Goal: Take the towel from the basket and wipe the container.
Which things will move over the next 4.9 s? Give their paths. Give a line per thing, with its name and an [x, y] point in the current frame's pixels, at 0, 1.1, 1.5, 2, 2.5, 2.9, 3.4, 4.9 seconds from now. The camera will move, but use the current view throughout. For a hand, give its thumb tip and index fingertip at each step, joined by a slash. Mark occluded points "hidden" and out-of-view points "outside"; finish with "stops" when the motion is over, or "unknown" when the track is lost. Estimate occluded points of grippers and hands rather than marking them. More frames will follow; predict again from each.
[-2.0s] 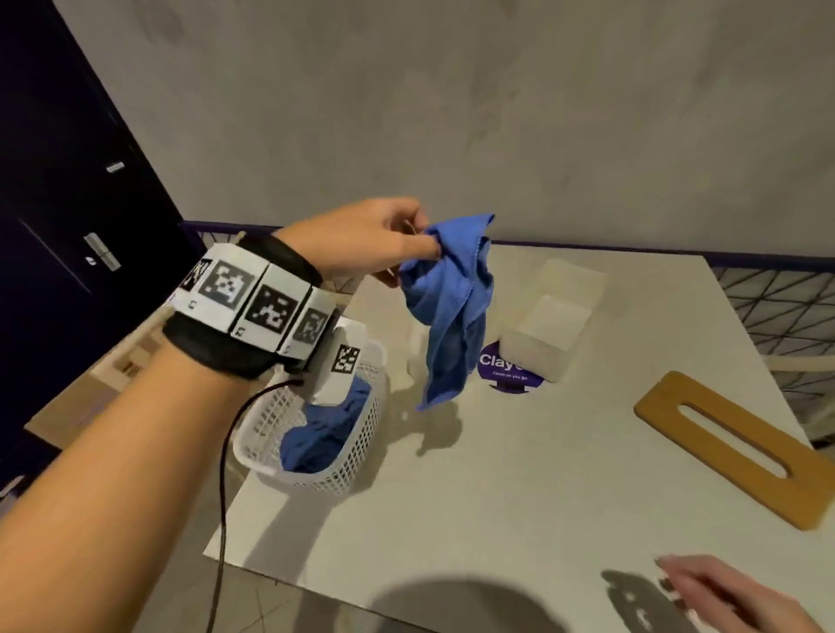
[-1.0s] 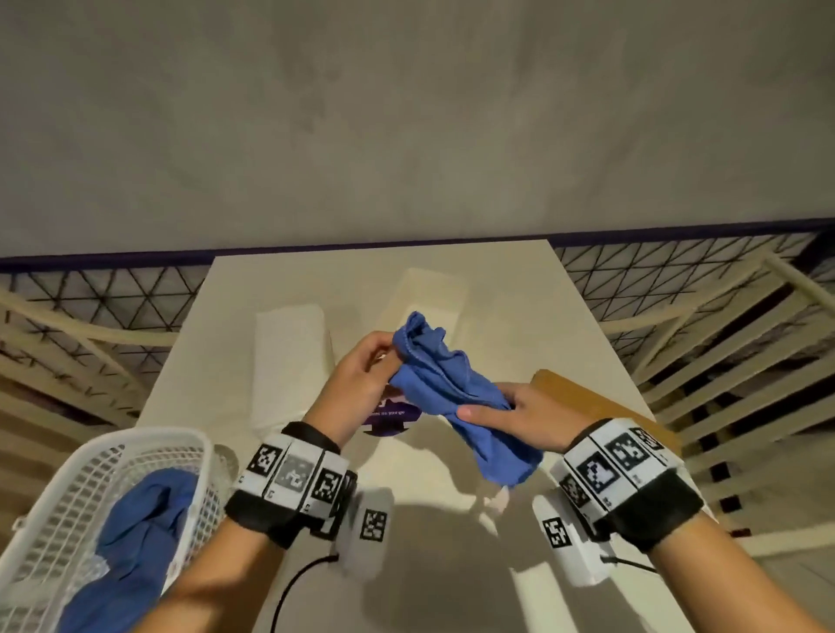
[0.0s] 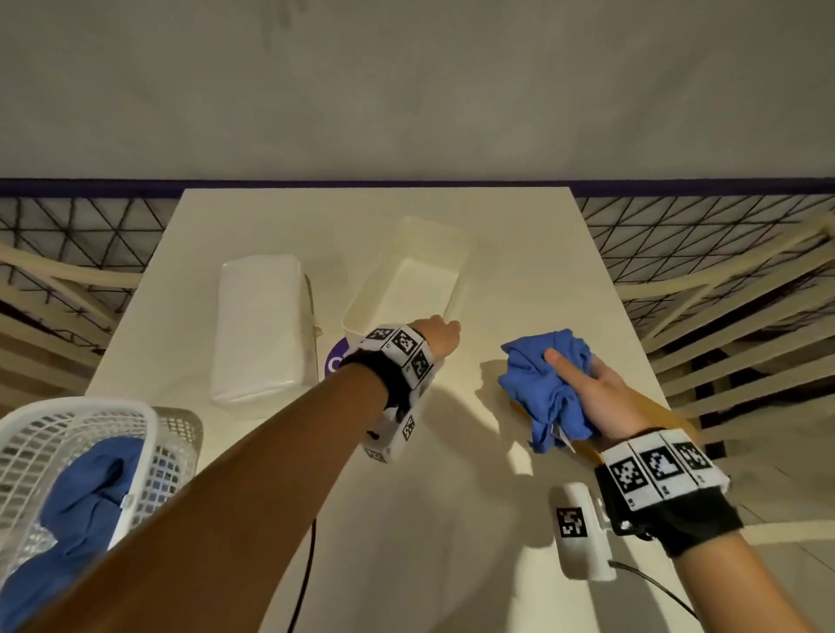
blue towel: [544, 381] [459, 393] [442, 373] [433, 296] [417, 386] [428, 339] [460, 267] [483, 264]
white rectangular container: [410, 283] [451, 309] [455, 297] [417, 299] [410, 294] [436, 301] [424, 339] [409, 336]
left hand: [442, 323]/[430, 325] [384, 294]/[429, 307] [391, 285]/[427, 309] [349, 252]/[388, 275] [355, 292]/[384, 295] [393, 278]/[425, 286] [401, 323]/[388, 370] [349, 311]/[384, 315]
right hand: [546, 352]/[538, 351] [465, 428]/[411, 391] [443, 392]/[391, 370] [447, 312]/[407, 280] [433, 409]/[386, 377] [423, 357]/[387, 322] [464, 285]/[438, 248] [492, 272]/[470, 238]

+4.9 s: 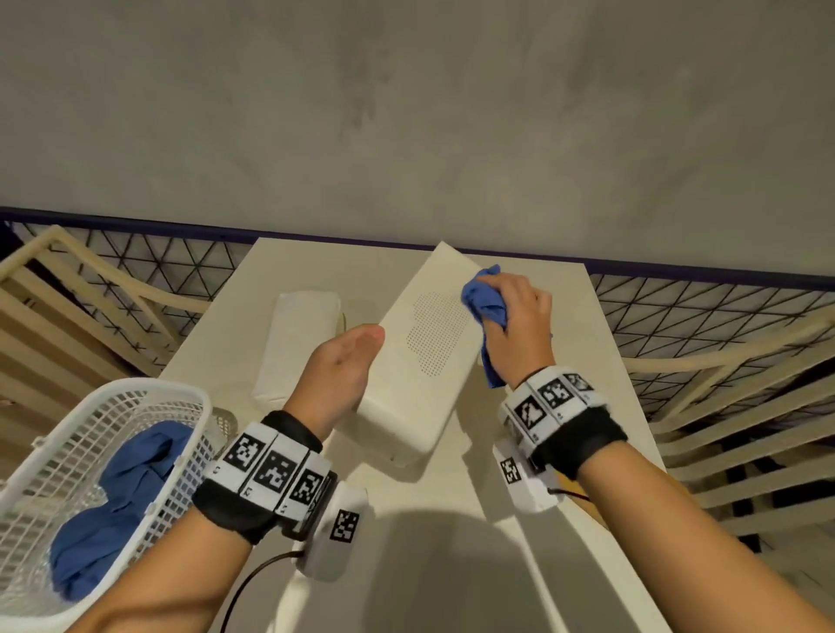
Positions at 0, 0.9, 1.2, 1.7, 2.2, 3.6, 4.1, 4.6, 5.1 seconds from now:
blue towel: [485, 305] [526, 326] [502, 366] [445, 335] [482, 348] [449, 316] [424, 327] [436, 320] [443, 324]
white rectangular container: [420, 355] [447, 371] [441, 414] [432, 407] [409, 402] [423, 376] [408, 380] [399, 352] [403, 351]
left hand: [376, 323]/[402, 330] [424, 404]/[432, 357] [436, 328]/[457, 335] [391, 299]/[437, 313] [386, 305]/[415, 317] [391, 286]/[446, 299] [374, 284]/[407, 293] [367, 293]/[395, 295] [367, 291]/[407, 305]
right hand: [492, 312]/[477, 285] [535, 288]/[525, 289] [497, 329]/[497, 325] [452, 357]/[425, 326] [481, 336]/[449, 311] [456, 314]/[433, 277] [419, 328]/[406, 288] [426, 314]/[417, 287] [438, 315]/[425, 292]

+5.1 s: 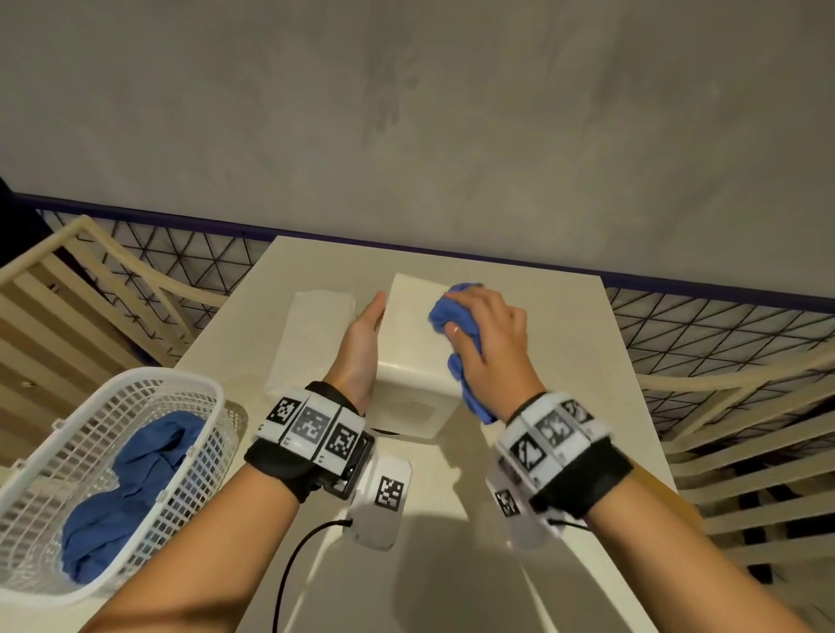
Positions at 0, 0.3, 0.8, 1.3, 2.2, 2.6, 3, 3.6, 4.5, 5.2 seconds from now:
blue towel: [458, 330] [411, 334] [410, 339] [488, 332] [508, 394] [512, 383] [511, 386] [491, 361] [451, 365] [442, 315]
white rectangular container: [416, 355] [429, 324] [421, 326] [438, 361] [448, 410] [453, 338] [444, 334] [465, 322] [456, 317] [436, 338]
left hand: [384, 294]/[423, 309] [364, 264]/[422, 316] [372, 267]/[421, 314] [448, 354]/[452, 335] [431, 360]/[462, 382] [423, 345]/[449, 337] [418, 291]/[457, 306] [422, 290]/[470, 308] [416, 304]/[452, 330] [402, 303]/[438, 316]
right hand: [453, 321]/[441, 297] [391, 366]/[376, 330] [410, 387]/[379, 345] [468, 298]/[465, 287] [498, 352]/[494, 348] [505, 343]/[516, 324] [500, 354]/[510, 327] [471, 364]/[471, 337] [453, 386]/[422, 353] [445, 316]/[421, 293]

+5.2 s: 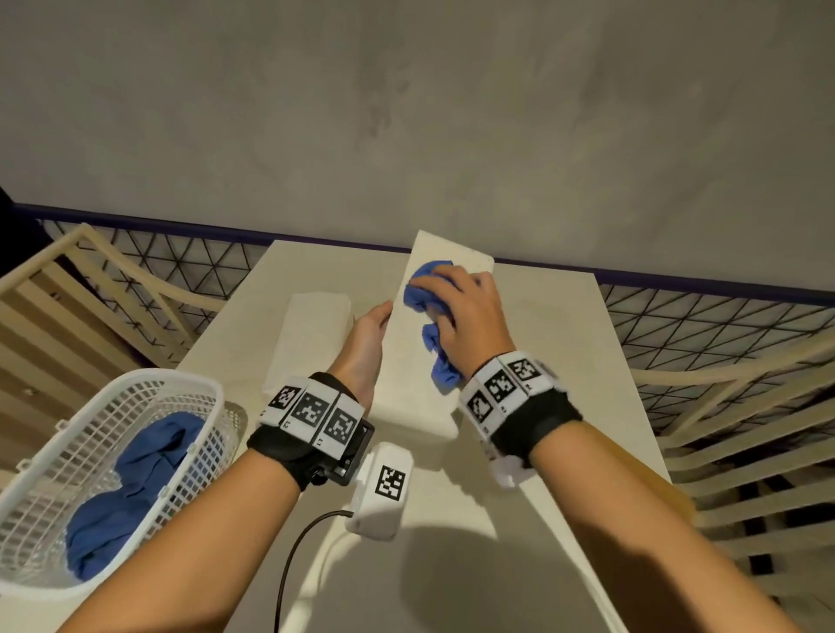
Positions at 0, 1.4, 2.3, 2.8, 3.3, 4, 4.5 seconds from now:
blue towel: [433, 311] [421, 362] [443, 324] [485, 343] [487, 363] [422, 329] [454, 321]
white rectangular container: [428, 333] [396, 325] [408, 333] [421, 369] [438, 396] [441, 342] [411, 351]
left hand: [394, 300]/[429, 312] [360, 302]/[392, 314] [370, 312]/[399, 314] [379, 297]/[415, 315] [385, 299]/[436, 320] [388, 279]/[438, 309] [369, 255]/[387, 289]
right hand: [436, 311]/[412, 290] [422, 375]/[399, 345] [446, 318]/[428, 287] [492, 309]/[497, 288] [489, 325]/[492, 309] [418, 357]/[404, 310] [466, 320]/[437, 289]

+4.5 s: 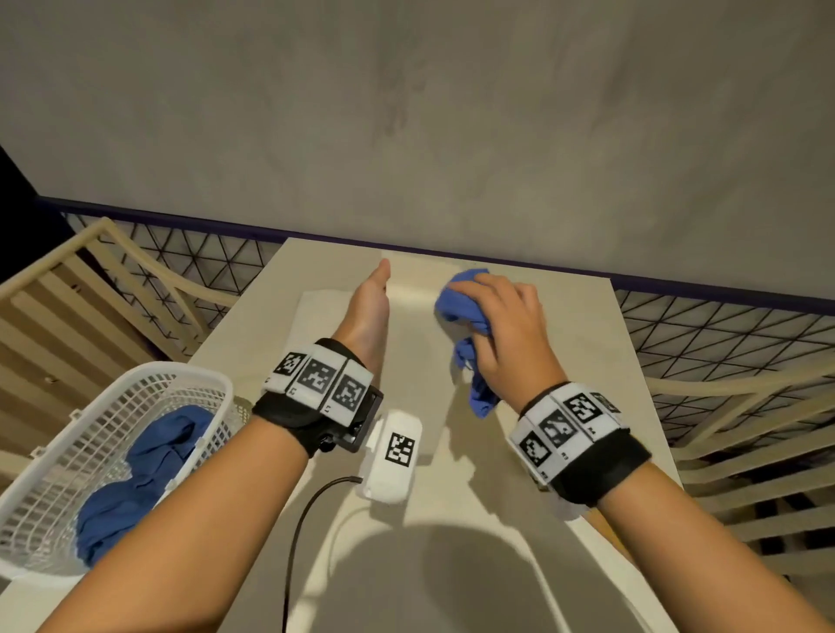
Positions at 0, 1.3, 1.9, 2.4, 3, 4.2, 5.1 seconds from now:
blue towel: [465, 324] [431, 337] [467, 309] [416, 311] [433, 307] [503, 315] [474, 337]
white rectangular container: [420, 352] [460, 304] [441, 322] [441, 291] [415, 333] [433, 305] [411, 317]
left hand: [381, 254]/[398, 289] [402, 232]/[457, 274] [416, 267]/[455, 280] [377, 243]/[436, 277] [388, 238]/[446, 284] [395, 250]/[424, 269] [363, 270]/[394, 289]
right hand: [477, 323]/[448, 290] [444, 367]/[405, 338] [479, 309]/[446, 284] [425, 331]/[396, 305] [440, 291]/[415, 266] [503, 260]/[498, 236] [468, 304]/[469, 276]

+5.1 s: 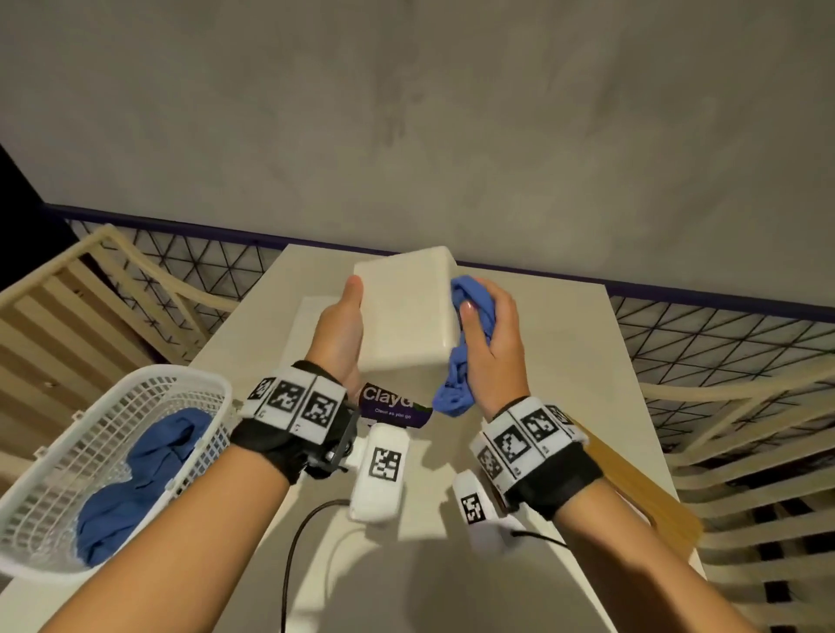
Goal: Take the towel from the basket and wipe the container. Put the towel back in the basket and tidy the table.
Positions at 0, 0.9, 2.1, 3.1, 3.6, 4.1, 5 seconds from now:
blue towel: [467, 339] [466, 352] [571, 408] [467, 403] [90, 473] [112, 473] [144, 473]
white rectangular container: [406, 320] [405, 350] [470, 340] [441, 385] stops
left hand: [360, 275]/[389, 293] [362, 293]/[392, 316] [522, 360]/[507, 354] [497, 398]/[489, 392] [103, 469]/[70, 480] [254, 353]/[238, 330] unknown
right hand: [461, 308]/[462, 281] [470, 300]/[463, 282] [577, 377]/[566, 389] [519, 354]/[485, 364] [356, 411]/[343, 429] [444, 529]/[430, 538] unknown

